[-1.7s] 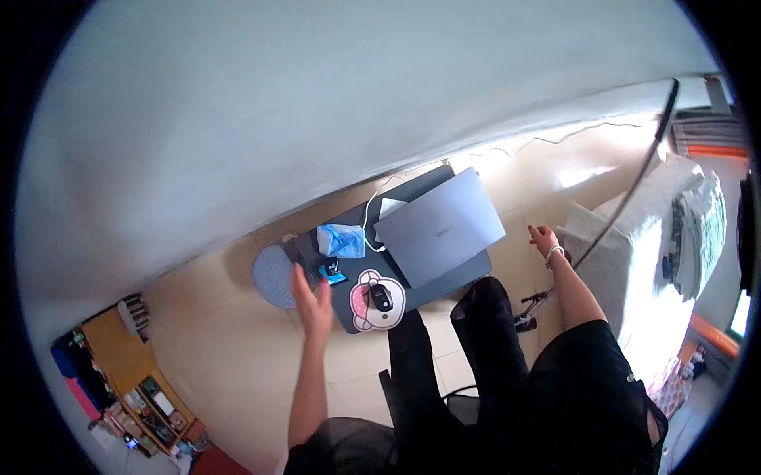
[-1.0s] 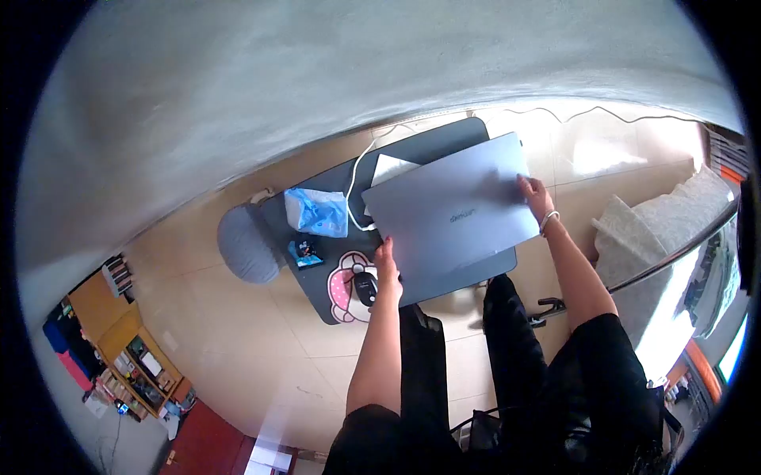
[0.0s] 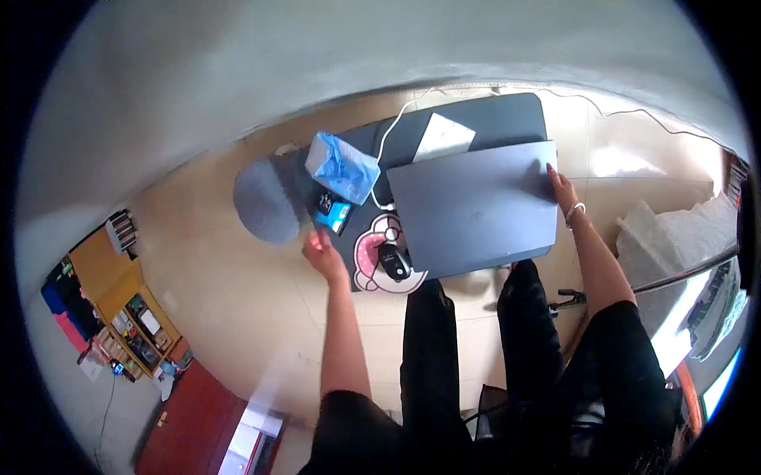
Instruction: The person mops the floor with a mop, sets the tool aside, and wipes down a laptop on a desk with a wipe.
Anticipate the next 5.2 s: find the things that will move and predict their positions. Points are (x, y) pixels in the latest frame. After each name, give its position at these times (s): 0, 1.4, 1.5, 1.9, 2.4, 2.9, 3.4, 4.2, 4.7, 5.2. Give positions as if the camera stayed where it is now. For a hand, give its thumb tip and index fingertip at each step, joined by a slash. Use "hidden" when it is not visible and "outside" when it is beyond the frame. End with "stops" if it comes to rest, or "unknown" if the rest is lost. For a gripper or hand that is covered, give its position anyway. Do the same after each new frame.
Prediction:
blue and white tissue pack: (342, 169) (372, 231) (361, 192) (345, 132) (322, 188) (320, 284) (333, 265) (366, 260) (347, 145) (338, 267)
small blue and black packet: (332, 213) (332, 213) (332, 213) (314, 268) (275, 348) (285, 346) (299, 324) (344, 294) (373, 274) (331, 320)
left hand: (329, 231)/(315, 229) (349, 248)/(339, 238) (342, 251)/(317, 237) (321, 272)/(297, 260) (279, 344)/(266, 344) (287, 342)/(272, 341) (306, 314)/(293, 313) (349, 287)/(332, 281) (366, 277)/(353, 251) (334, 318)/(318, 307)
right hand: (550, 171)/(548, 178) (378, 242)/(379, 223) (371, 208)/(370, 192) (338, 155)/(317, 141) (330, 224)/(320, 211) (333, 287)/(320, 277) (339, 281)/(332, 273) (361, 273)/(355, 259) (368, 167)/(341, 150) (336, 270)/(327, 255)

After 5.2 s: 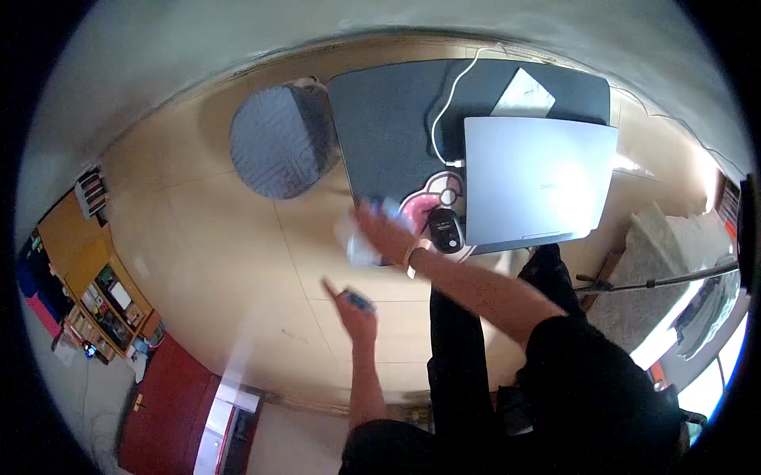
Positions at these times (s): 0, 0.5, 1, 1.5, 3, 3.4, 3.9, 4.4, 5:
blue and white tissue pack: (371, 234) (392, 283) (526, 229) (613, 152) (616, 196) (609, 183) (599, 188) (565, 179) (593, 117)
small blue and black packet: (357, 302) (319, 233) (399, 174) stops
dark folding table: (416, 142) (416, 142) (416, 142) (458, 118) (468, 115) (452, 116) (436, 127) (467, 110) (467, 110)
white charging cable: (446, 107) (446, 107) (446, 107) (446, 107) (446, 107) (446, 107) (446, 107) (446, 107) (547, 176)
left hand: (364, 299)/(345, 285) (348, 227)/(294, 224) (418, 226)/(376, 226) (414, 219)/(401, 224) (397, 161)/(368, 165) (394, 162)/(367, 168) (395, 172)/(362, 173) (458, 100)/(433, 69) (581, 170)/(589, 162)
right hand: (372, 237)/(360, 218) (404, 287)/(396, 278) (560, 237)/(546, 218) (635, 172)/(634, 155) (618, 187)/(613, 192) (614, 173)/(606, 185) (597, 176)/(596, 189) (601, 198)/(607, 172) (642, 119)/(623, 107)

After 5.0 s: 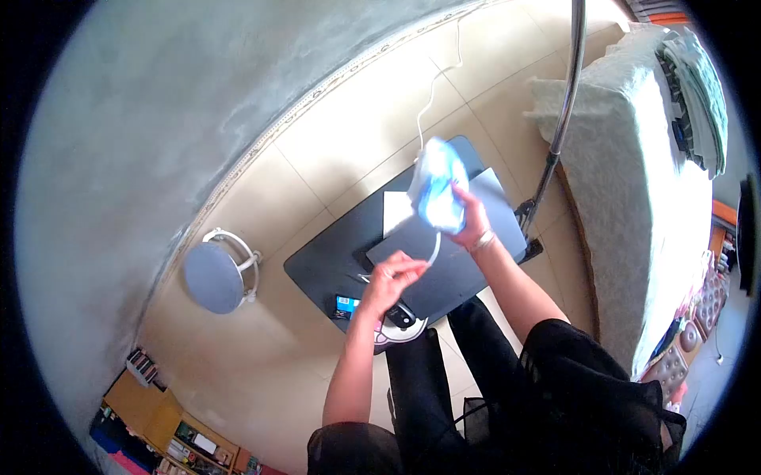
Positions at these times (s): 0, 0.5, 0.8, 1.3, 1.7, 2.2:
blue and white tissue pack: (439, 186) (514, 238) (485, 228) (417, 285) (371, 297) (408, 321)
white charging cable: (435, 249) (464, 309) (442, 259) (437, 246) stops
metal-handled mop: (564, 121) (564, 121) (564, 121) (564, 121) (564, 121) (594, 124)
left hand: (419, 275)/(424, 263) (442, 321)/(447, 303) (431, 301)/(436, 278) (409, 311)/(401, 287) (362, 303)/(337, 285) (293, 335)/(218, 321)
right hand: (457, 184)/(440, 183) (515, 246)/(518, 239) (492, 251)/(495, 234) (428, 298)/(418, 280) (453, 283)/(464, 247) (569, 162)/(578, 172)

